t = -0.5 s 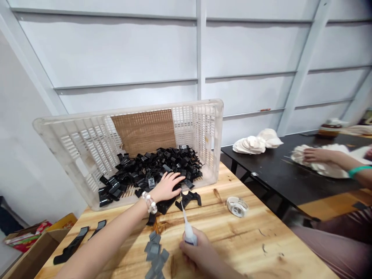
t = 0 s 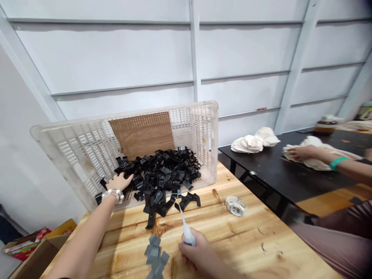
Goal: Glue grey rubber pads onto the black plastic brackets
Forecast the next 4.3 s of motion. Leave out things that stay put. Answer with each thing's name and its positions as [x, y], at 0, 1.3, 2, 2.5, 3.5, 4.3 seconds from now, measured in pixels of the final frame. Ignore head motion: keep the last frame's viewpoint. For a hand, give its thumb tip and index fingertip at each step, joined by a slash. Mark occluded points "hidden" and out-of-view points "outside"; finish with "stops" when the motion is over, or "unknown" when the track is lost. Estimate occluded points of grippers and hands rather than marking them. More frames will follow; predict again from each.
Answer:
white glue bottle: [188, 235] [190, 227] [191, 224] [192, 225] [184, 226] [180, 247]
heap of black plastic brackets: [160, 175] [150, 179] [164, 182] [167, 180] [160, 183] [160, 183]
pile of grey rubber pads: [156, 257] [156, 257] [156, 257] [156, 257] outside outside
black plastic bracket: hidden hidden hidden hidden [122, 250] [140, 219]
left hand: [133, 172]/[124, 172] [184, 153]/[178, 150] [196, 174]/[195, 167] [173, 201]/[177, 191] outside [149, 224]/[147, 217]
right hand: [180, 246]/[182, 242] [181, 235]/[185, 229] [180, 228]/[185, 228] [179, 229]/[186, 230] [175, 239]/[181, 236] [179, 269]/[176, 258]

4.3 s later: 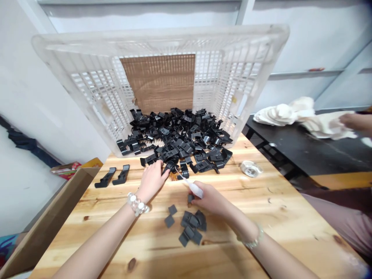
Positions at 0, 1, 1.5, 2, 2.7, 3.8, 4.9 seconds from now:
white glue bottle: [196, 190] [212, 175] [210, 176] [214, 171] [203, 184] [207, 174] [229, 169]
black plastic bracket: [159, 166] [185, 186] [185, 187] [192, 190] [189, 194] [187, 191] [187, 191]
grey rubber pad: [191, 198] [199, 177] [196, 179] [199, 181] hidden hidden hidden
left hand: [168, 170]/[164, 165] [192, 182]/[189, 184] [187, 191]/[192, 186] [189, 189]/[189, 183] [189, 185]/[189, 185] [188, 189]/[189, 179] [188, 189]/[190, 180]
right hand: [194, 203]/[192, 196] [201, 176]/[201, 174] [200, 175]/[202, 178] [199, 178]/[203, 175] [190, 194]/[194, 193] [209, 165]/[202, 172] [223, 162]/[227, 167]

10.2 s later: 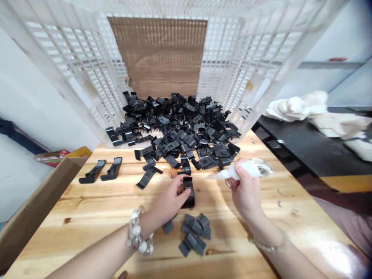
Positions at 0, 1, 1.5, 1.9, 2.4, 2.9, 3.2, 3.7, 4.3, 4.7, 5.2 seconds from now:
white glue bottle: [242, 170] [238, 177] [237, 178] [240, 170] [223, 170] [210, 171] [215, 176] [206, 190] [211, 183] stops
right hand: [234, 164]/[237, 165] [229, 170]/[232, 168] [226, 172]/[230, 169] [232, 164]/[235, 166] [223, 172]/[220, 169] [210, 174]/[210, 170] [201, 186]/[204, 181] [197, 188]/[196, 187] [199, 183]/[201, 183] stops

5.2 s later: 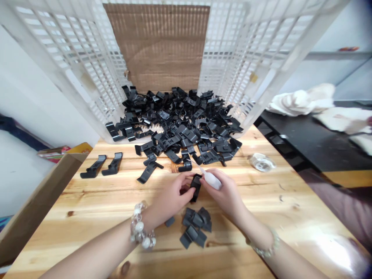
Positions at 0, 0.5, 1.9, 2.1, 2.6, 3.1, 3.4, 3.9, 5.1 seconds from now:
white glue bottle: [212, 181] [209, 183] [220, 169] [219, 169] [217, 168] stops
black plastic bracket: [195, 188] [195, 189] [192, 183] [187, 181] [184, 182] [126, 166] [129, 165] [131, 164] [131, 164]
grey rubber pad: [197, 181] [197, 182] [193, 175] [189, 171] [184, 172] [130, 156] stops
left hand: [196, 189]/[197, 176] [196, 189]/[198, 176] [192, 183]/[192, 174] [190, 179]/[185, 167] [188, 172]/[187, 177] [135, 153]/[133, 153] [128, 154]/[130, 150] [167, 154]/[158, 144] [190, 182]/[187, 172]
right hand: [202, 179]/[203, 179] [204, 181]/[203, 181] [205, 171]/[209, 174] [205, 170]/[210, 173] [205, 171]/[208, 173] [202, 173]/[207, 176] [202, 174]/[206, 175] [202, 174]/[207, 175] [202, 174]/[207, 172]

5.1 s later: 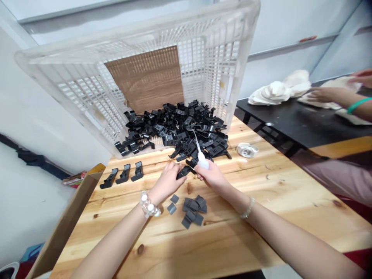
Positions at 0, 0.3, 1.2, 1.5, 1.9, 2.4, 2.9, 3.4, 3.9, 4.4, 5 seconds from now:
white glue bottle: [203, 162] [198, 166] [177, 189] [186, 177] [190, 178] [191, 179] [189, 181] [190, 180] [190, 182] [192, 179] [189, 186]
black plastic bracket: [184, 172] [180, 182] [150, 193] [163, 190] [169, 194] [163, 201] [167, 204] [168, 203] [162, 200] [168, 200] [175, 201]
grey rubber pad: hidden hidden [174, 200] [175, 193] [178, 194] [177, 197] [177, 200] [178, 201] [176, 199] [179, 195] [173, 202]
left hand: [186, 177]/[183, 170] [180, 185]/[183, 176] [152, 183]/[156, 183] [174, 195]/[176, 193] [180, 198]/[179, 193] [175, 201]/[174, 194] [175, 206]/[176, 193] [178, 207]/[175, 190] [177, 204]/[173, 192] [182, 207]/[177, 196] [181, 211]/[183, 192]
right hand: [193, 167]/[197, 166] [187, 175]/[190, 172] [177, 197]/[175, 192] [174, 193]/[180, 184] [177, 193]/[184, 187] [179, 195]/[185, 187] [178, 199]/[183, 189] [178, 194]/[183, 188] [178, 197]/[183, 189] [179, 194]/[185, 187] [174, 199]/[182, 194]

